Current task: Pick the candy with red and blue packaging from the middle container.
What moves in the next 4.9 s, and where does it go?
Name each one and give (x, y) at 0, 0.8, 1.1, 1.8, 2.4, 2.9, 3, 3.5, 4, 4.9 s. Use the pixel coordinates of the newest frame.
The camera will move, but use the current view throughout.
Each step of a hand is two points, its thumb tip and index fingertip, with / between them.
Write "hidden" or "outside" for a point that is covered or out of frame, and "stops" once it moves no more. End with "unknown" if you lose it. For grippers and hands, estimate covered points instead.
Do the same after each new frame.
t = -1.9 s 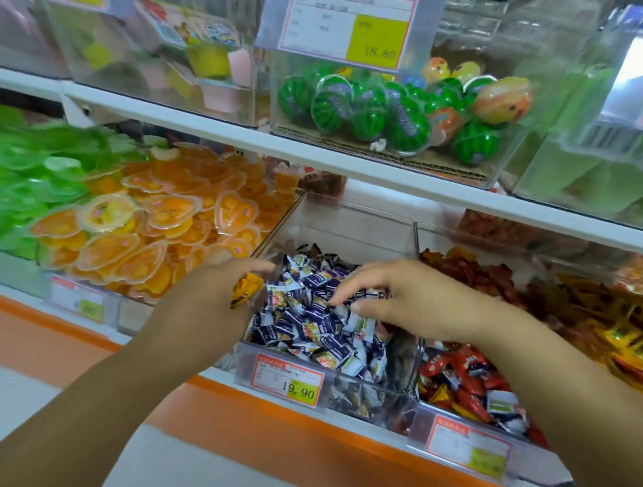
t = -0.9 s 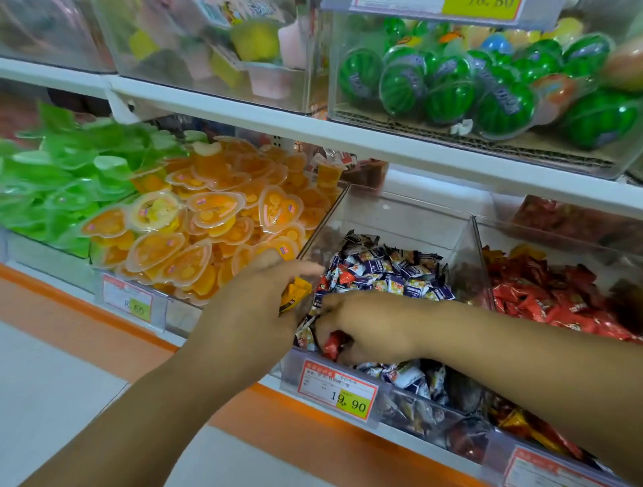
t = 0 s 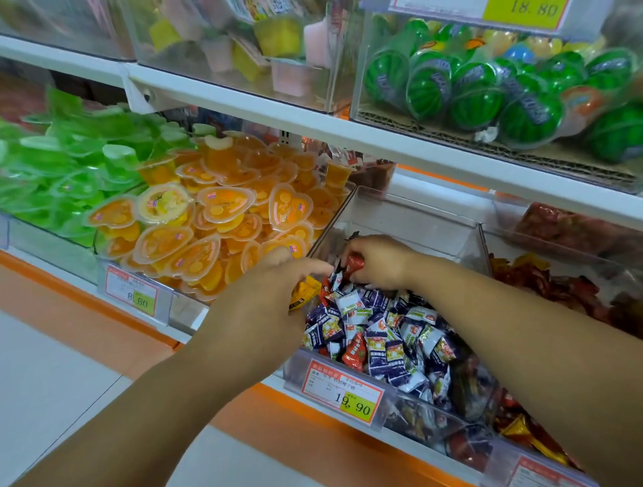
bunch of yellow-wrapped candies: (305, 291) (306, 291) (304, 291) (304, 291) (300, 290) (298, 290) (296, 290) (295, 294) (318, 300) (278, 278)
red-wrapped candy: (355, 263) (345, 271) hidden hidden hidden hidden hidden hidden hidden hidden
red-wrapped candy: (355, 351) (355, 351) (355, 351) (374, 352) hidden hidden hidden hidden hidden hidden
left hand: (304, 298)/(336, 256) (311, 297)/(341, 259) (310, 297)/(340, 258) (312, 298)/(337, 256) (314, 298)/(334, 261) (310, 298)/(333, 261) (311, 296)/(332, 262) (305, 300)/(330, 262) (358, 311)/(358, 258) (313, 297)/(291, 256)
right hand: (350, 277)/(344, 263) (320, 290)/(331, 286) (322, 298)/(327, 288) (358, 369)/(344, 354) (556, 291)/(549, 277) (367, 293)/(348, 290) (332, 291)/(321, 291) (319, 320)/(321, 318) (351, 280)/(357, 284) (334, 343)/(307, 330)

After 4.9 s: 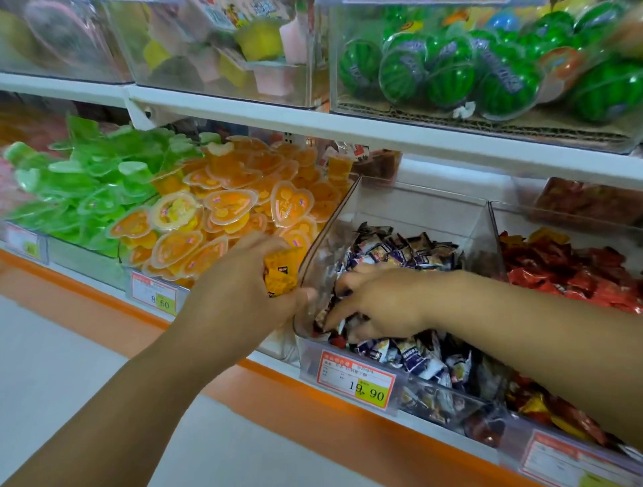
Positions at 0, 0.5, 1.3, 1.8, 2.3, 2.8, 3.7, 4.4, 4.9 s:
bunch of yellow-wrapped candies: (282, 272) (289, 280) (286, 287) (286, 287) (288, 286) (287, 286) (290, 287) (294, 273) (294, 258)
small bunch of red-wrapped candies: (337, 339) (337, 339) (335, 327) (338, 334) (330, 317) (362, 302) (330, 335) (544, 234) hidden
left hand: (317, 287)/(295, 250) (310, 293)/(294, 260) (312, 296)/(297, 250) (313, 296)/(298, 257) (312, 297)/(297, 263) (311, 295)/(297, 258) (311, 298)/(296, 264) (316, 289)/(305, 250) (326, 285)/(312, 246)
right hand: (346, 332)/(319, 321) (332, 343)/(309, 321) (331, 336)/(328, 328) (345, 364)/(303, 344) (333, 329)/(318, 316) (358, 312)/(347, 300) (323, 348)/(306, 342) (528, 237)/(514, 228) (547, 246)/(518, 236)

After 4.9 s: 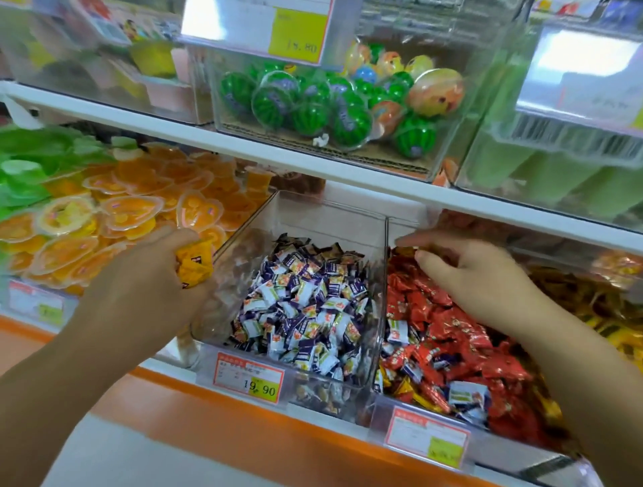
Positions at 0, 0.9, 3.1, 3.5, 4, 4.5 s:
bunch of yellow-wrapped candies: (195, 263) (192, 308) (193, 314) (192, 315) (195, 314) (199, 297)
left hand: (227, 289)/(216, 252) (220, 311)/(221, 276) (215, 342)/(198, 337) (218, 338)/(195, 336) (218, 336)/(201, 334) (224, 319)/(193, 327)
right hand: (408, 253)/(386, 245) (272, 287)/(265, 280) (307, 353)/(262, 328) (270, 285)/(253, 244) (306, 352)/(293, 323) (307, 342)/(275, 330)

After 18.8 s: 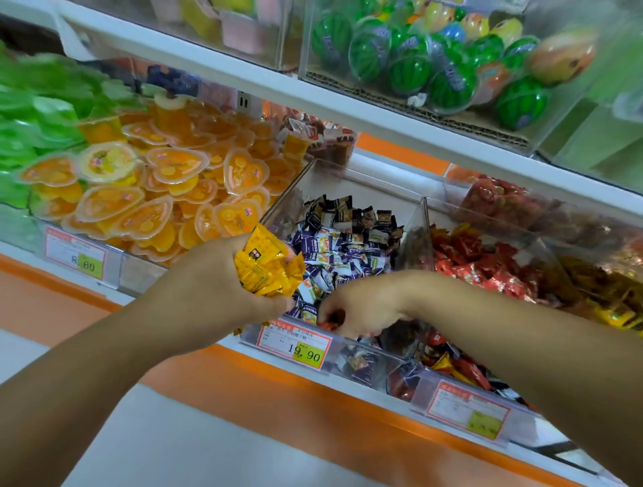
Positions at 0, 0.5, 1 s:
red-wrapped candy: (331, 323) (474, 243) hidden
right hand: (323, 342)/(319, 332) (460, 246)/(458, 232) (612, 301)/(585, 275)

